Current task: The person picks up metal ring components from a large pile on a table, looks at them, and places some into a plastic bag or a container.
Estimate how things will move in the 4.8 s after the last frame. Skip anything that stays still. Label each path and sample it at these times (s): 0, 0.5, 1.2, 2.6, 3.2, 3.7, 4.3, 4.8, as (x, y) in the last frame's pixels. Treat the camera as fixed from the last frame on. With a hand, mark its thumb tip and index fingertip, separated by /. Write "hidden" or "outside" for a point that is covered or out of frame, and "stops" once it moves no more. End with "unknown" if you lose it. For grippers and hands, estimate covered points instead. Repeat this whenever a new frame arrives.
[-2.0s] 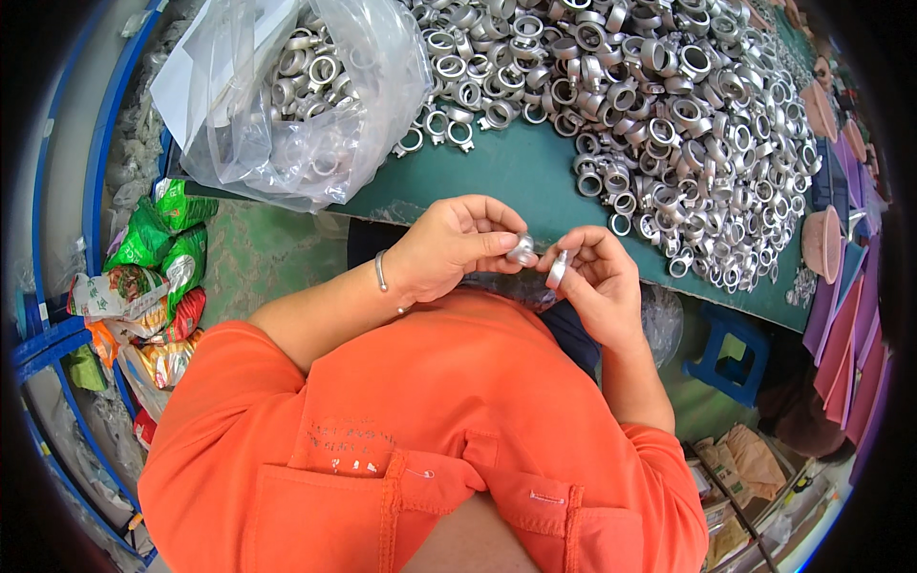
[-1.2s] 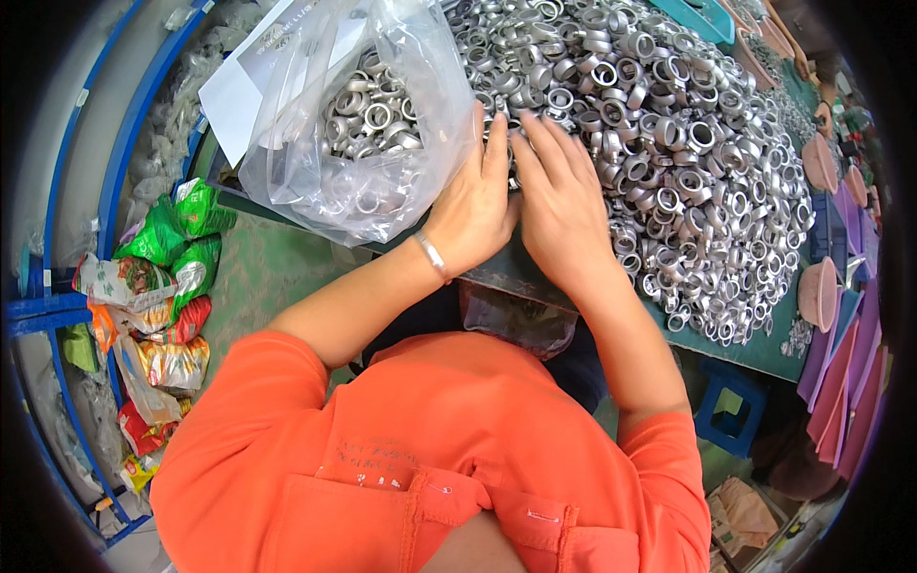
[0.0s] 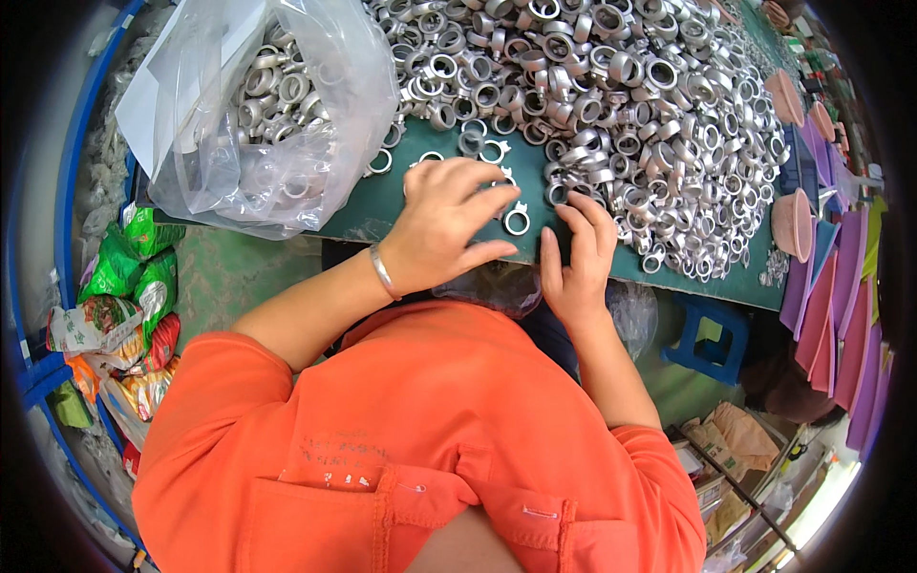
silver metal ring: hidden (509, 195) (509, 195) (509, 195) (522, 226) (515, 226) (508, 247) (491, 286)
silver metal ring: (516, 221) (516, 221) (548, 209) (557, 234) (551, 236) (559, 234) (557, 245) (523, 292)
left hand: (498, 237)/(509, 190) (474, 219)/(483, 195) (501, 181)/(505, 164) (504, 218)/(515, 203) (504, 239)/(510, 223) (482, 223)/(511, 205) (500, 241)/(525, 225) (475, 279)/(500, 266)
right hand: (546, 233)/(557, 210) (567, 239)/(571, 216) (555, 234)/(559, 216) (549, 252)/(559, 241) (540, 249)/(568, 230) (583, 236)/(558, 212) (555, 241)/(546, 219) (537, 287)/(524, 271)

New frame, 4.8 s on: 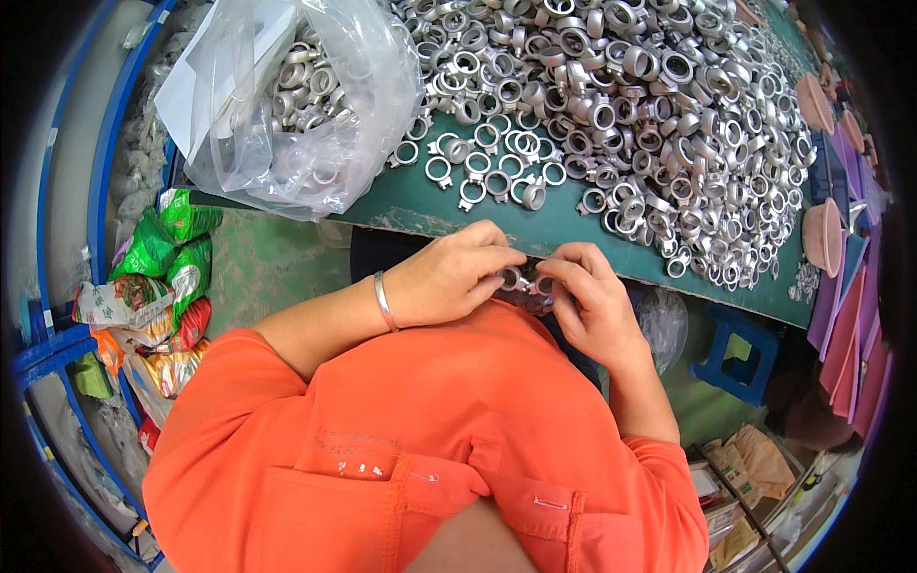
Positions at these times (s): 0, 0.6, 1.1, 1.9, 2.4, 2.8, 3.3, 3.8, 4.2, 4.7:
silver metal ring: (497, 183) (522, 205) (527, 212) (536, 277) (403, 152) hidden hidden hidden hidden hidden
silver metal ring: (532, 195) (548, 222) (566, 220) (552, 291) hidden hidden hidden hidden hidden hidden
silver metal ring: (553, 173) (553, 173) (553, 173) (553, 173) (553, 170) (541, 217) (550, 233) (556, 229) (530, 291) hidden
silver metal ring: hidden hidden hidden (498, 182) (498, 182) (498, 182) (515, 205) (520, 230) (508, 291) hidden
silver metal ring: hidden hidden hidden hidden hidden hidden hidden (510, 165) (510, 165) (516, 185)
silver metal ring: hidden hidden hidden hidden hidden (545, 161) (545, 161) (545, 161) (545, 161) (541, 198)
left hand: (497, 271)/(522, 259) (512, 224)/(515, 207) (499, 213)/(526, 189) (516, 280)/(532, 264) (379, 151)/(383, 134) (418, 152)/(427, 117) (512, 202)/(522, 184) (510, 251)/(515, 214) (501, 302)/(513, 293) (505, 179)/(529, 157)
right hand: (559, 283)/(546, 266) (540, 241)/(559, 231) (582, 227)/(571, 194) (560, 277)/(554, 280) (549, 213)/(552, 185) (545, 238)/(556, 224) (555, 256)/(575, 216) (561, 255)/(579, 211) (540, 305)/(543, 280) (548, 213)/(547, 170)

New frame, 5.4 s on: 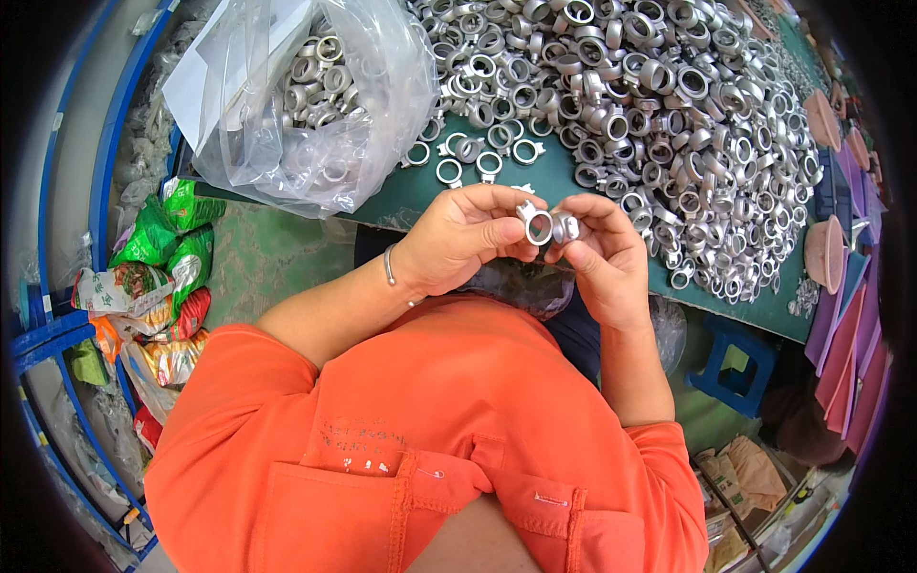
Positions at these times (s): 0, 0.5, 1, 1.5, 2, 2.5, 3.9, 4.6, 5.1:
silver metal ring: (537, 226) (515, 258) hidden hidden hidden hidden hidden hidden hidden
silver metal ring: (565, 228) (565, 263) hidden hidden hidden hidden hidden hidden hidden
silver metal ring: (483, 193) (483, 193) (483, 196) (496, 220) (522, 236) (505, 287) hidden hidden hidden
silver metal ring: hidden (516, 197) (516, 197) (537, 222) (553, 228) hidden hidden hidden hidden
silver metal ring: hidden hidden hidden hidden (488, 166) (488, 166) (524, 230) hidden hidden
silver metal ring: (526, 150) (526, 150) (526, 150) (526, 150) (526, 150) (526, 150) (581, 238) hidden hidden
left hand: (511, 227)/(537, 203) (511, 260)/(533, 245) (473, 217)/(484, 202) (482, 217)/(511, 204) (495, 224)/(519, 212) (502, 270)/(514, 261) (500, 233)/(524, 222) (483, 203)/(486, 147) (513, 209)/(514, 187)
right hand: (570, 242)/(567, 201) (562, 256)/(560, 236) (535, 250)/(529, 229) (535, 238)/(545, 209) (570, 236)/(555, 210) (562, 281)/(546, 263) (575, 246)/(558, 216) (520, 185)/(507, 147) (551, 224)/(557, 192)

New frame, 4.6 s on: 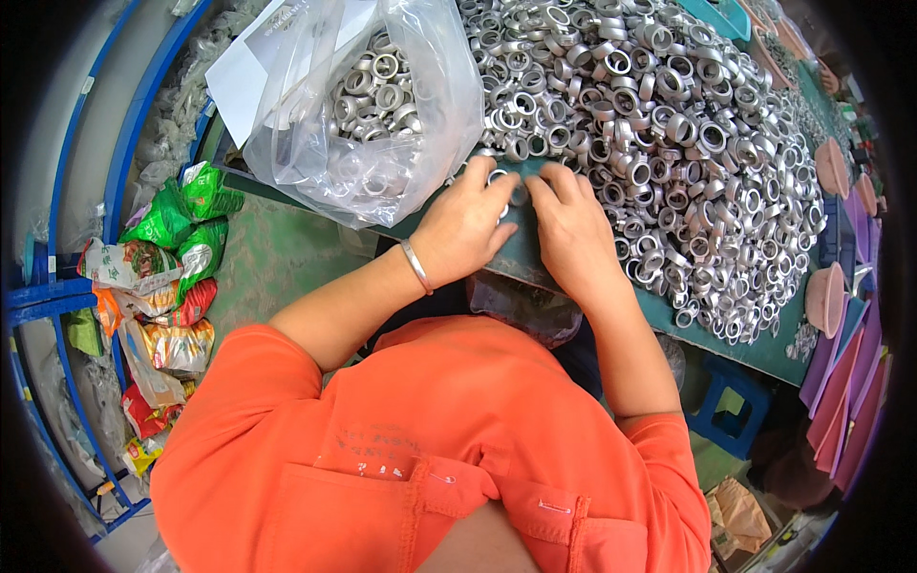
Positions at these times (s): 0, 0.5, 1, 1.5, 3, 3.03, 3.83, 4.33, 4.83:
silver metal ring: hidden (535, 233) (538, 243) (542, 262) hidden hidden hidden hidden hidden
silver metal ring: hidden (566, 241) (577, 258) (579, 287) hidden hidden hidden hidden hidden
silver metal ring: hidden hidden hidden (589, 244) (593, 282) (591, 284) hidden hidden hidden
silver metal ring: hidden hidden hidden (521, 205) (521, 205) (521, 205) (521, 205) (548, 231) (570, 253)
silver metal ring: hidden hidden (509, 175) (509, 175) (509, 175) (509, 175) (513, 198) (514, 211) (529, 213)
silver metal ring: hidden hidden (515, 153) (515, 153) (515, 153) (515, 153) (515, 153) (531, 207) hidden
left hand: (506, 231)/(515, 178) (534, 239)/(537, 218) (537, 242)/(542, 230) (534, 258)/(556, 251) (519, 249)/(548, 241) (519, 253)/(548, 244) (494, 201)/(516, 172) (521, 229)/(523, 188) (528, 223)/(544, 204)
right hand: (543, 217)/(535, 180) (568, 256)/(576, 227) (588, 265)/(577, 239) (578, 286)/(575, 273) (586, 280)/(577, 248) (584, 281)/(577, 251) (547, 244)/(538, 223) (541, 250)/(559, 217) (564, 275)/(568, 236)

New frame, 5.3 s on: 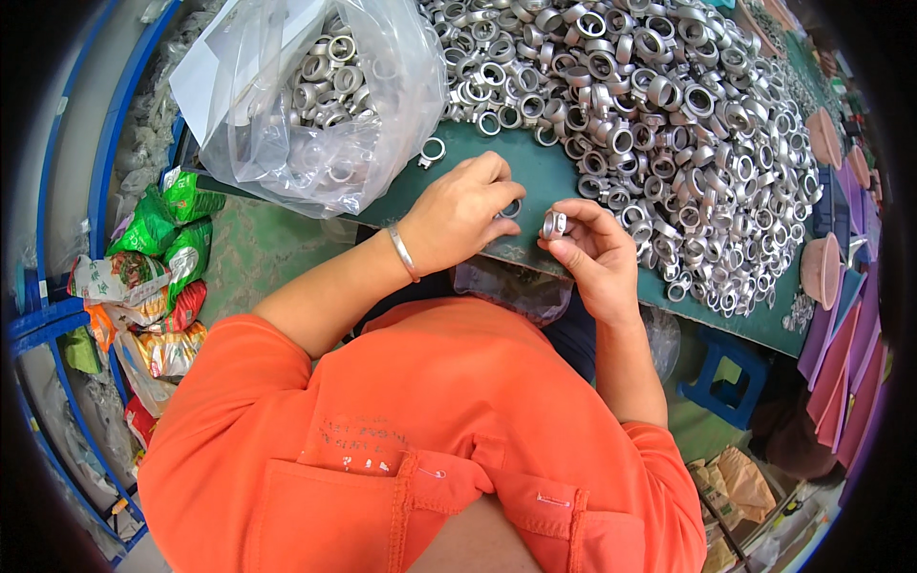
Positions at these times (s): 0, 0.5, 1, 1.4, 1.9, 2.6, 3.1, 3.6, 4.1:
silver metal ring: (553, 225) (565, 230) (550, 296) hidden hidden hidden hidden hidden hidden
silver metal ring: (509, 208) (527, 207) (531, 288) hidden hidden hidden hidden hidden hidden
silver metal ring: hidden hidden (498, 182) (494, 186) (523, 204) (551, 227) (543, 266) hidden hidden
silver metal ring: (431, 149) (431, 149) (431, 149) (451, 156) (476, 166) (522, 216) (520, 256) hidden hidden
left hand: (510, 217)/(520, 194) (498, 198)/(521, 189) (511, 284)/(513, 281) (440, 189)/(459, 158) (472, 203)/(487, 168) (508, 234)/(516, 163) (499, 279)/(521, 237) (494, 141)/(488, 69) (498, 229)/(520, 166)
right hand: (549, 247)/(555, 206) (563, 252)/(568, 208) (554, 310)/(548, 276) (517, 205)/(503, 180) (522, 220)/(527, 185) (550, 248)/(549, 204) (542, 290)/(542, 245) (521, 135)/(510, 91) (518, 202)/(510, 163)

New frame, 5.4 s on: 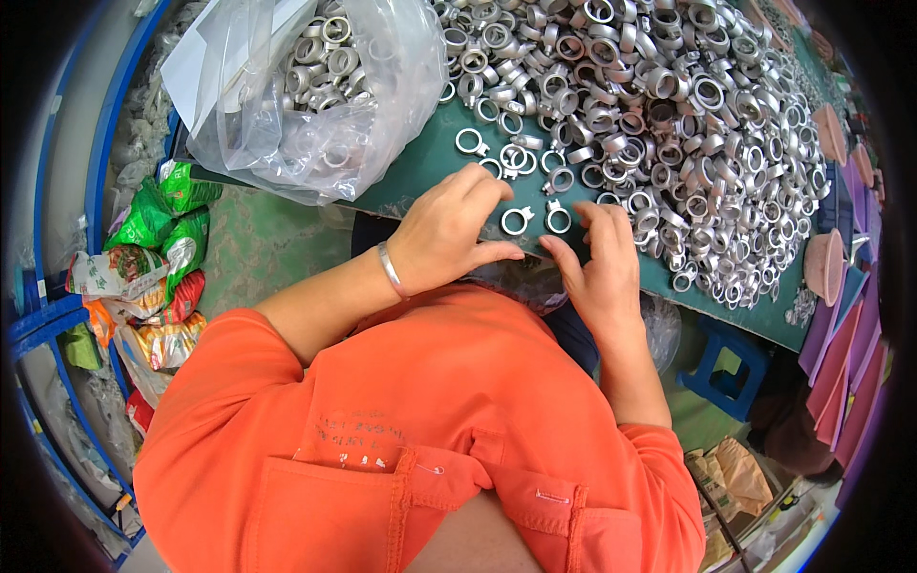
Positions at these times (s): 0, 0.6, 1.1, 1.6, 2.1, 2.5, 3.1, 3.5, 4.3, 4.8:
silver metal ring: (514, 221) (538, 228) (511, 276) hidden hidden hidden hidden hidden hidden hidden
silver metal ring: (559, 219) (571, 239) (547, 290) hidden hidden hidden hidden hidden hidden hidden
silver metal ring: hidden hidden hidden (516, 173) (536, 201) (532, 196) hidden hidden hidden hidden
silver metal ring: (560, 179) (560, 179) (560, 179) (551, 199) (561, 218) (574, 218) hidden hidden hidden hidden
silver metal ring: hidden hidden hidden hidden hidden (576, 176) (574, 173) (555, 189) hidden hidden
left hand: (510, 244)/(507, 200) (510, 232)/(539, 208) (499, 281)/(524, 269) (501, 195)/(524, 157) (521, 212)/(538, 186) (506, 198)/(531, 199) (526, 167)/(521, 154) (525, 170)/(519, 159) (526, 202)/(530, 169) (530, 196)/(535, 173)
right hand: (554, 237)/(575, 213) (574, 260)/(568, 216) (559, 284)/(541, 269) (557, 214)/(556, 182) (561, 237)/(563, 196) (580, 232)/(566, 196) (568, 185)/(583, 170) (553, 207)/(563, 203) (534, 212)/(546, 199) (536, 212)/(550, 207)

